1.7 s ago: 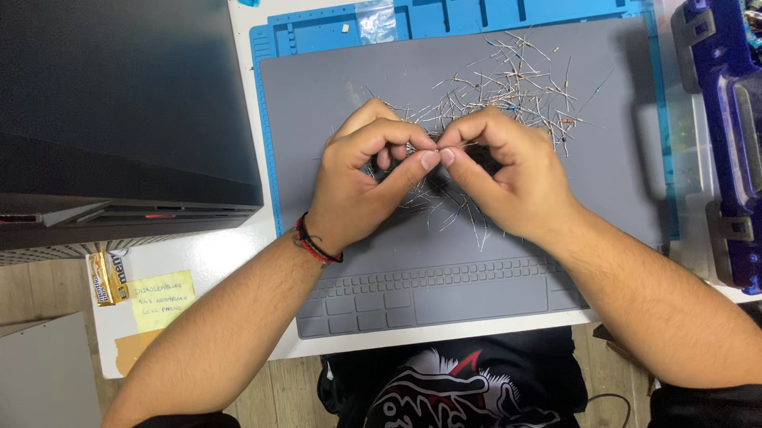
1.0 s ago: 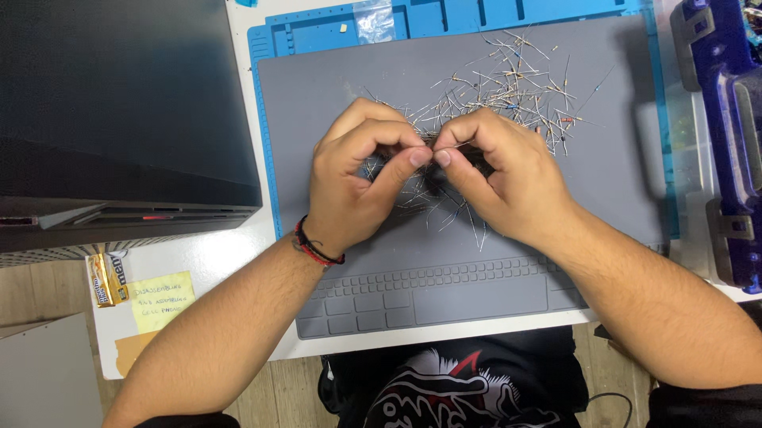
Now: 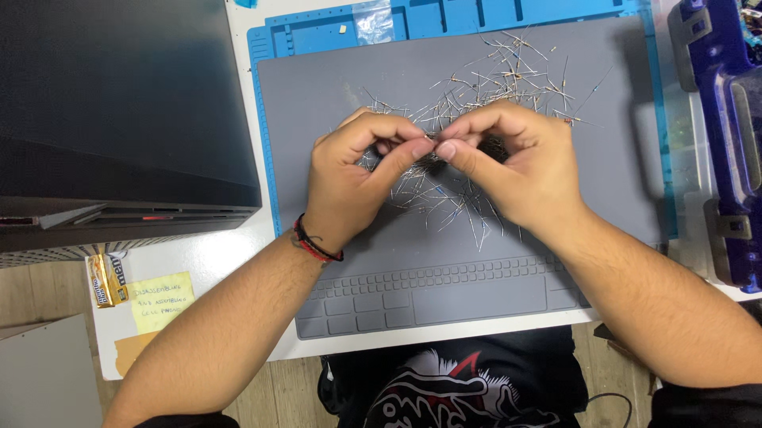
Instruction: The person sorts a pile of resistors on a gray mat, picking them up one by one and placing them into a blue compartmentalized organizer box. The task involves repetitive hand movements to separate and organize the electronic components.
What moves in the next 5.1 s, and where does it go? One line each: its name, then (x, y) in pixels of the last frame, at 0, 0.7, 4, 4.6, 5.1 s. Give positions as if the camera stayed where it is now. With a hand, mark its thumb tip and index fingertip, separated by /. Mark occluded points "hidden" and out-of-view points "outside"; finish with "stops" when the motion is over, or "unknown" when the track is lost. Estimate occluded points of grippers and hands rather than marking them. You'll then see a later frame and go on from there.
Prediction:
small resistor with wire leads: (433, 139) (435, 155) hidden hidden hidden
left hand: (428, 150)/(421, 149) (440, 169)/(429, 167) (327, 107)/(368, 148) (361, 118)/(385, 159) (443, 161)/(438, 142)
right hand: (442, 152)/(449, 142) (442, 158)/(441, 156) unknown

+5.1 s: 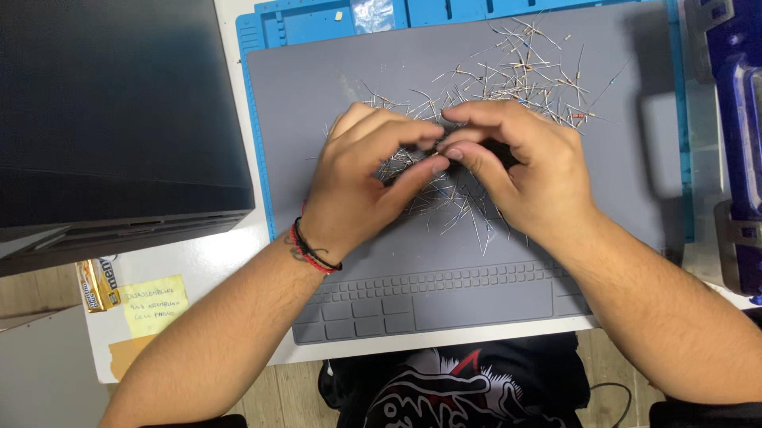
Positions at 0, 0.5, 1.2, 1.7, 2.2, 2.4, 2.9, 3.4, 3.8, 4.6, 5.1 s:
small resistor with wire leads: (442, 150) (444, 144) (456, 149) (441, 137) (453, 152) (454, 154) (454, 151) (457, 149) (449, 155) (452, 159) (446, 154)
left hand: (446, 164)/(440, 144) (433, 152)/(430, 130) (439, 162)/(453, 156) (421, 144)/(431, 143) (435, 167)/(447, 164) (436, 169)/(448, 163) (443, 164)/(439, 170) (448, 173)/(444, 155) (439, 165)/(437, 163) (440, 170)/(437, 171) (434, 164)/(430, 167)
right hand: (456, 147)/(455, 118) (452, 146)/(467, 118) (447, 154)/(466, 127) (444, 156)/(458, 135) (455, 149)/(464, 153) (457, 151)/(465, 155) (456, 151)/(468, 151) (459, 150)/(472, 152) (450, 163)/(472, 155) (461, 151)/(481, 163) (447, 164)/(476, 148)

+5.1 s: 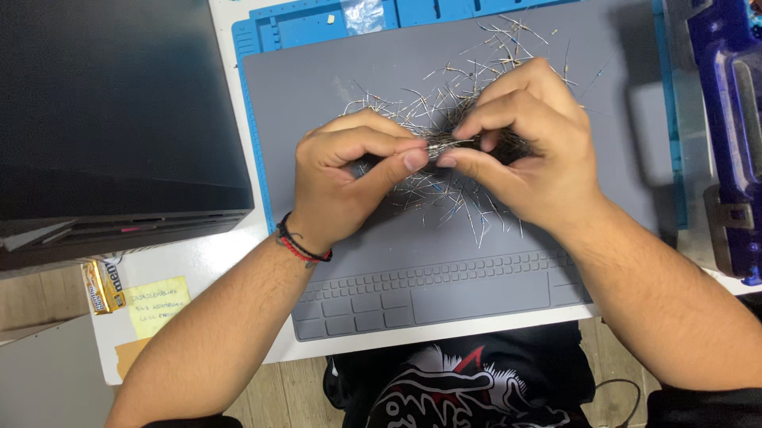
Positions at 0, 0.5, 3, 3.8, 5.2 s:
small resistor with wire leads: hidden hidden hidden (419, 141) (437, 146)
left hand: (422, 157)/(419, 161) (425, 169)/(422, 172) (359, 117)/(378, 136) (416, 152)/(420, 140) (424, 155)/(432, 151)
right hand: (436, 157)/(462, 141) (443, 164)/(471, 162) (687, 204)/(696, 148) (428, 150)/(426, 145) (442, 151)/(447, 146)

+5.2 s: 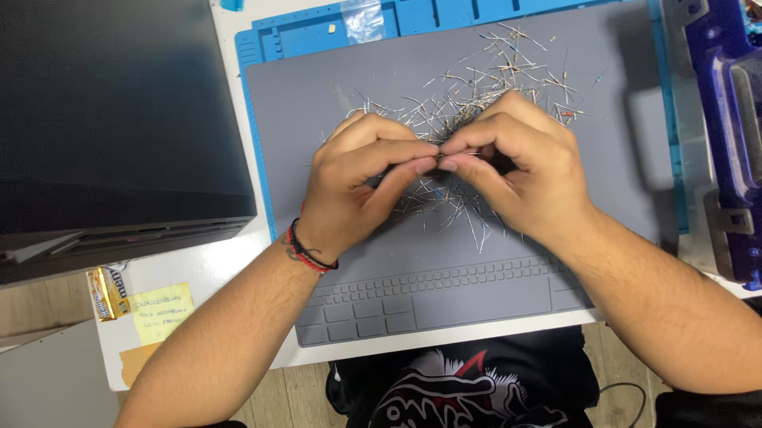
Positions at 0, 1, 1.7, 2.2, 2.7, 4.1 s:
small resistor with wire leads: (439, 155) (436, 165) (437, 171) (444, 172) (436, 166) (428, 149)
left hand: (426, 163)/(434, 160) (423, 172)/(425, 175) (423, 177)/(430, 180) (430, 176)/(424, 186) (424, 169)/(429, 168) (400, 154)/(403, 156)
right hand: (444, 159)/(449, 155) (436, 170)/(448, 168) (434, 177)/(451, 180) (429, 179)/(445, 166) (433, 176)/(451, 176) (434, 174)/(450, 151)

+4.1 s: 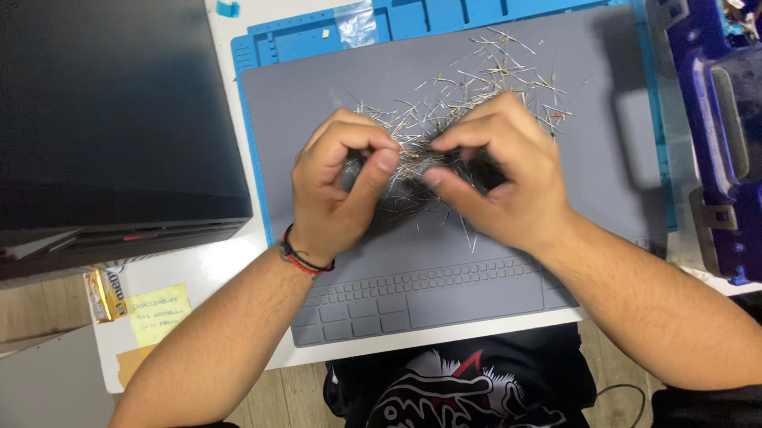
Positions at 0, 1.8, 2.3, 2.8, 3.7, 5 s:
small resistor with wire leads: hidden hidden hidden hidden (419, 143) (436, 124)
left hand: (390, 154)/(393, 156) (401, 183)/(418, 170) (416, 186)/(413, 211) (399, 190)/(352, 222) (391, 163)/(346, 204) (412, 150)/(415, 145)
right hand: (424, 173)/(439, 151) (554, 225)/(554, 208) unknown

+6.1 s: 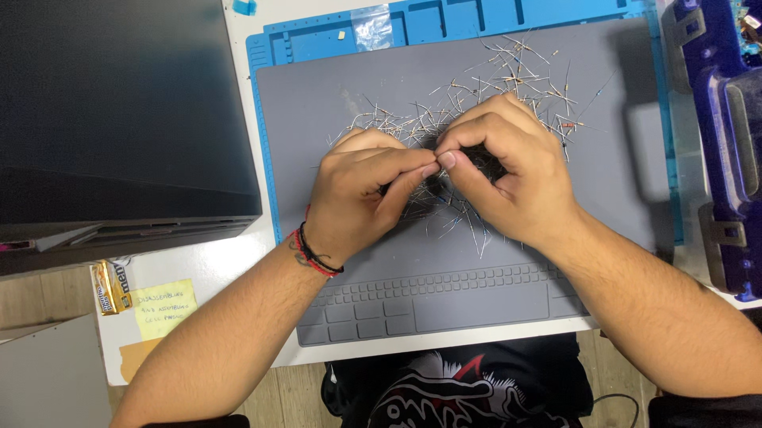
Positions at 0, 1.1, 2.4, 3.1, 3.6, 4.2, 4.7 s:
right hand: (445, 153)/(448, 161) (486, 130)/(479, 116) (451, 156)/(448, 164) (447, 151)/(442, 144) (451, 155)/(447, 160) (454, 156)/(458, 164) (451, 161)/(454, 167)

